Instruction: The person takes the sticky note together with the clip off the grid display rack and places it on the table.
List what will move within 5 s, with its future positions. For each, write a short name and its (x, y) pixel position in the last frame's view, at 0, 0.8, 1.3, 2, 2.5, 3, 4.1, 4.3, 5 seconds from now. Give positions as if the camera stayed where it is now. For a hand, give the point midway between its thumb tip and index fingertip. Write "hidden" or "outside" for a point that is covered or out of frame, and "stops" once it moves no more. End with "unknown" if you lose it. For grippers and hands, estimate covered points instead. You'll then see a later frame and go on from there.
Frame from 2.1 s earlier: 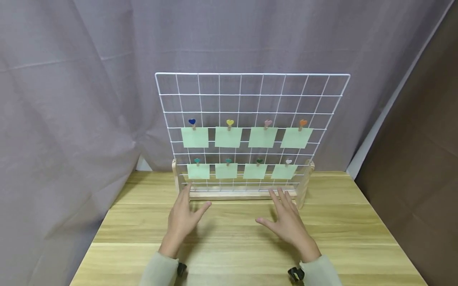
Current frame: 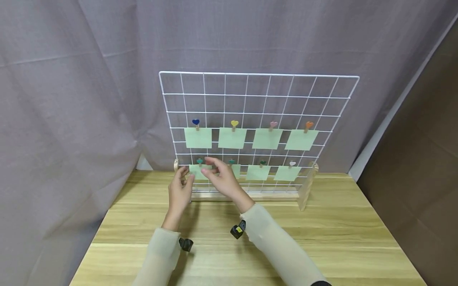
light green sticky note: (198, 172) (198, 172) (198, 172) (198, 174) (198, 174) (196, 176) (195, 190) (195, 192) (194, 197)
wooden clip with teal heart: (200, 162) (199, 161) (199, 162) (199, 162) (200, 161) (205, 161) (228, 173) (232, 178) (243, 184)
left hand: (199, 169) (201, 170) (201, 170) (200, 170) (199, 171) (195, 173) (193, 186) (194, 188) (193, 192)
right hand: (212, 163) (208, 159) (206, 160) (207, 159) (208, 159) (213, 158) (236, 172) (240, 175) (249, 181)

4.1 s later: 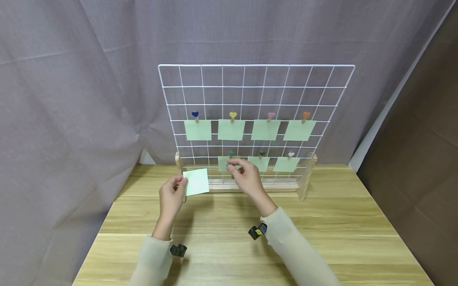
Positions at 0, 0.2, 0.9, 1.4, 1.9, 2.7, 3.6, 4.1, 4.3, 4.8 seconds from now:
light green sticky note: (196, 182) (196, 184) (195, 189) (195, 191) (196, 194) (196, 198) (196, 202) (195, 206) stops
wooden clip with teal heart: (228, 165) (232, 170) (242, 176) (246, 180) (252, 187) (258, 195) (262, 202) (264, 205) (265, 206) (270, 207)
left hand: (194, 178) (195, 180) (194, 184) (194, 186) (194, 189) (195, 193) (194, 197) (194, 200) stops
right hand: (235, 164) (239, 167) (249, 173) (252, 177) (259, 183) (265, 190) (270, 198) (272, 200) (273, 201) (277, 202)

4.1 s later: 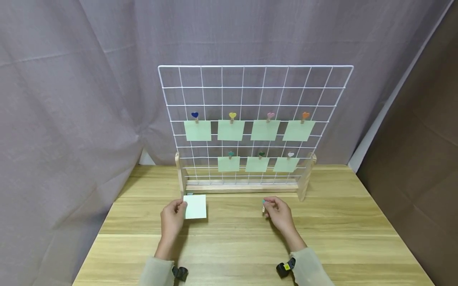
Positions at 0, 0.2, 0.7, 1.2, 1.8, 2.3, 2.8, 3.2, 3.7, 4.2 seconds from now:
light green sticky note: (195, 207) (196, 208) (194, 210) (191, 211) (188, 213) (185, 214) (182, 215) (182, 216) (182, 217) (184, 219)
wooden clip with teal heart: (264, 205) (265, 206) (270, 207) (276, 208) (279, 210) (282, 211) stops
left hand: (194, 201) (194, 202) (192, 204) (191, 205) (186, 206) (184, 208) (181, 209) stops
right hand: (272, 200) (273, 201) (277, 202) (284, 203) (287, 205) (290, 207) (289, 207) (289, 208) (289, 208) (291, 204)

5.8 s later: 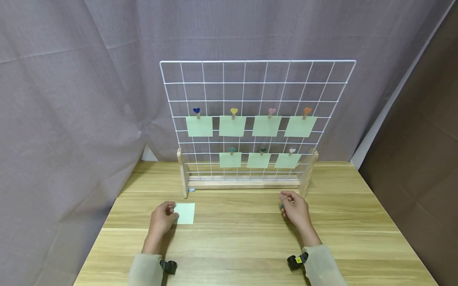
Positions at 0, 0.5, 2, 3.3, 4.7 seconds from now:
left hand: (184, 208) (191, 199) (205, 182) (215, 177) (225, 162)
right hand: (287, 193) (283, 190) (263, 174) (253, 160) (239, 148)

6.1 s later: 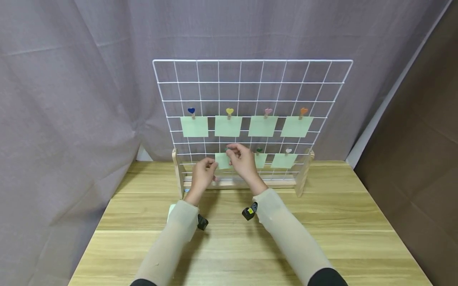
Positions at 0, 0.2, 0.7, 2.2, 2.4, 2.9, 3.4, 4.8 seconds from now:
light green sticky note: (224, 160) (224, 161) (223, 161) (219, 170) (220, 172) (221, 177) (217, 178) (212, 192)
wooden clip with green-teal heart: (228, 151) (228, 151) (228, 151) (242, 158) (242, 159) (246, 164) (254, 168) (272, 179)
left hand: (225, 163) (225, 163) (223, 163) (219, 172) (219, 174) (219, 178) (216, 180) (211, 194)
right hand: (234, 148) (234, 149) (235, 148) (248, 156) (248, 157) (252, 161) (261, 165) (278, 176)

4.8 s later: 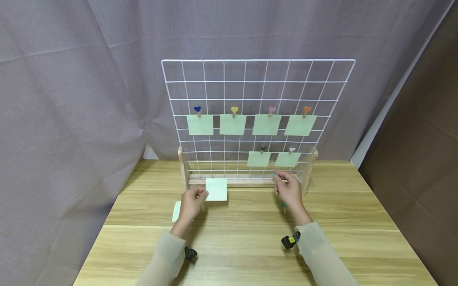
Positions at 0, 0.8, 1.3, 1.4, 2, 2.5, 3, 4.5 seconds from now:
light green sticky note: (216, 189) (214, 195) (212, 198) (212, 199) (212, 202) (211, 205) (210, 208) (209, 210)
wooden clip with green-teal heart: (276, 177) (286, 187) (289, 193) (290, 194) (291, 199) (291, 203) (290, 205) (290, 207)
left hand: (216, 191) (213, 197) (211, 200) (211, 201) (211, 203) (211, 207) (210, 205) (211, 210)
right hand: (281, 174) (292, 183) (295, 189) (296, 190) (298, 196) (297, 199) stops

